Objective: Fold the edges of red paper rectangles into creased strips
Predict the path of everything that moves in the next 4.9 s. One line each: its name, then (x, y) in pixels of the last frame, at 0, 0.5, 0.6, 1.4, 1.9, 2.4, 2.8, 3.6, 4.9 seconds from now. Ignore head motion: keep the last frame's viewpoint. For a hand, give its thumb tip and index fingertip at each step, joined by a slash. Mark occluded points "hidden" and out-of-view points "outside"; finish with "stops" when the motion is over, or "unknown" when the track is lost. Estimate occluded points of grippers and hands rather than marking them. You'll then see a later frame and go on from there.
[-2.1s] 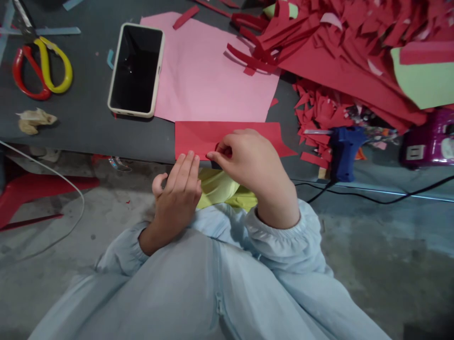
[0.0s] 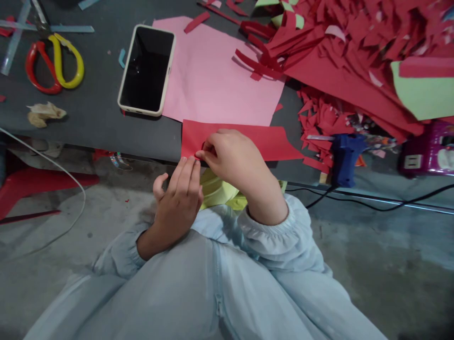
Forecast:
left hand: (197, 188)/(206, 163) (197, 188)/(206, 166) (196, 188)/(204, 166) (194, 186)/(202, 160) (196, 183)/(202, 156) (198, 182)/(212, 159) (201, 179)/(217, 159) (202, 181)/(206, 154) (197, 181)/(201, 154)
right hand: (200, 151)/(206, 154) (194, 148)/(197, 152) (195, 148)/(197, 152) (195, 148)/(196, 153) (230, 156)/(233, 161) (230, 155)/(234, 161) (228, 155)/(234, 161) (223, 155)/(228, 158) (198, 144)/(199, 152)

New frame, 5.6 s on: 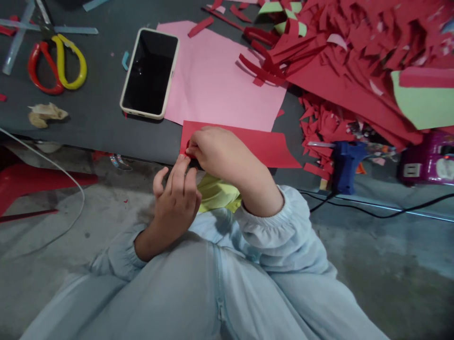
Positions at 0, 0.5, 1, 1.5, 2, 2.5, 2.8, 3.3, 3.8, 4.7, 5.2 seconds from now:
left hand: (193, 189)/(199, 169) (188, 186)/(199, 164) (190, 181)/(198, 156) (190, 180)/(199, 154) (190, 182)/(199, 156) (191, 181)/(199, 157) (193, 173)/(202, 151) (198, 168)/(203, 152) (210, 170)/(209, 168) (244, 182)/(249, 157) (244, 184)/(248, 159)
right hand: (192, 147)/(194, 157) (196, 152)/(192, 157) (199, 151)/(206, 160) (223, 154)/(224, 159) (224, 153)/(225, 156) (246, 155)/(242, 157) (250, 166)/(243, 167) (267, 166)/(260, 166) (281, 166)/(269, 166) (273, 158)/(271, 162) (278, 155)/(281, 165)

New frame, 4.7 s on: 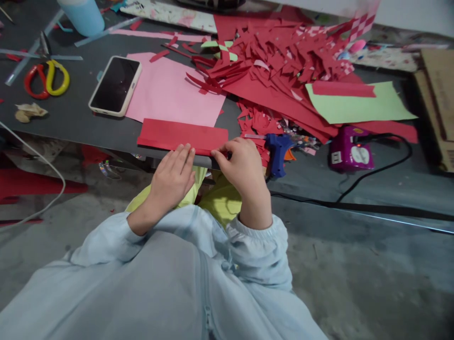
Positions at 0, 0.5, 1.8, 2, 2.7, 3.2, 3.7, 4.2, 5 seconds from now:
left hand: (192, 172)/(194, 151) (193, 174)/(194, 152) (194, 174)/(200, 154) (195, 173)/(201, 154) (192, 179)/(200, 159) (186, 170)/(193, 156) (186, 171)/(200, 155) (193, 174)/(205, 154) (194, 172)/(214, 153)
right hand: (214, 151)/(217, 156) (219, 149)/(225, 159) (219, 176)/(214, 157) (221, 179)/(215, 159) (215, 178)/(213, 161) (213, 173)/(210, 160) (219, 166)/(217, 155) (226, 153)/(226, 160) (224, 153)/(227, 162)

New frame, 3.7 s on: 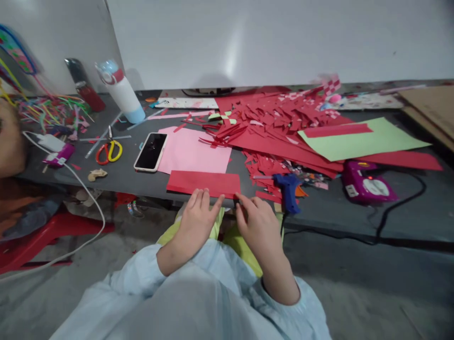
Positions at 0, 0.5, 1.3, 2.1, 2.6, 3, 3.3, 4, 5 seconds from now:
left hand: (211, 210)/(221, 196) (217, 212)/(225, 195) (218, 211)/(233, 194) (195, 213)/(191, 194) (189, 211)/(186, 193) (189, 210)/(187, 191) (189, 211)/(193, 194) (197, 212)/(195, 193) (212, 213)/(222, 196)
right hand: (240, 205)/(236, 195) (244, 194)/(246, 199) (243, 193)/(247, 201) (234, 193)/(242, 201) (235, 193)/(242, 202) (234, 193)/(242, 201) stops

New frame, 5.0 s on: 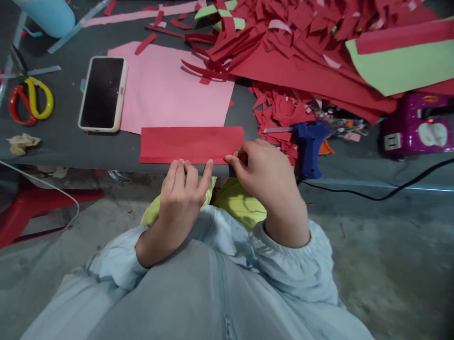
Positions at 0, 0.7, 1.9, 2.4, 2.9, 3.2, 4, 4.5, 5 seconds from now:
red paper rectangle: (192, 145) (194, 148) (192, 147) (192, 155) (194, 159) (194, 159) (193, 159) (196, 163) (194, 159)
left hand: (199, 186)/(212, 163) (191, 184)/(184, 161) (169, 180)/(164, 160) (163, 178)/(168, 174) (157, 180)/(163, 182) (158, 179)/(163, 180) (157, 180)/(164, 178) (161, 183)/(166, 183) (164, 181)/(167, 177)
right hand: (229, 157)/(235, 162) (228, 159)/(236, 165) (229, 158)/(236, 166) (228, 173)/(224, 176) (234, 181)/(228, 185) (235, 180)/(228, 184) (232, 181)/(226, 177) (227, 177)/(221, 166) (206, 169)/(205, 172)

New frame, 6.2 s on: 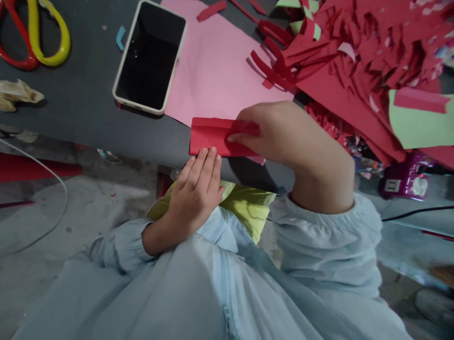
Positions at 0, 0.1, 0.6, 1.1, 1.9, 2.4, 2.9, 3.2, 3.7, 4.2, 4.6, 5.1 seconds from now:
red paper rectangle: (243, 139) (243, 138) (243, 134) (259, 124) (239, 151) (240, 153) (238, 154) stops
left hand: (221, 186)/(223, 156) (221, 186)/(223, 155) (222, 183)/(221, 155) (211, 185)/(224, 175) (213, 166)/(222, 144) (216, 165)/(225, 140) (214, 167)/(222, 143) (216, 167)/(225, 144) (215, 169)/(223, 146) (207, 169)/(217, 145) (209, 169)/(219, 145) (215, 168)/(227, 145)
right hand: (233, 137)/(238, 137) (231, 135)/(236, 133) (226, 128)/(231, 125) (253, 129)/(253, 136) (245, 139)/(236, 120) (247, 143)/(234, 135) (248, 139)/(237, 136) (243, 141)/(233, 139) (243, 143)/(231, 146) stops

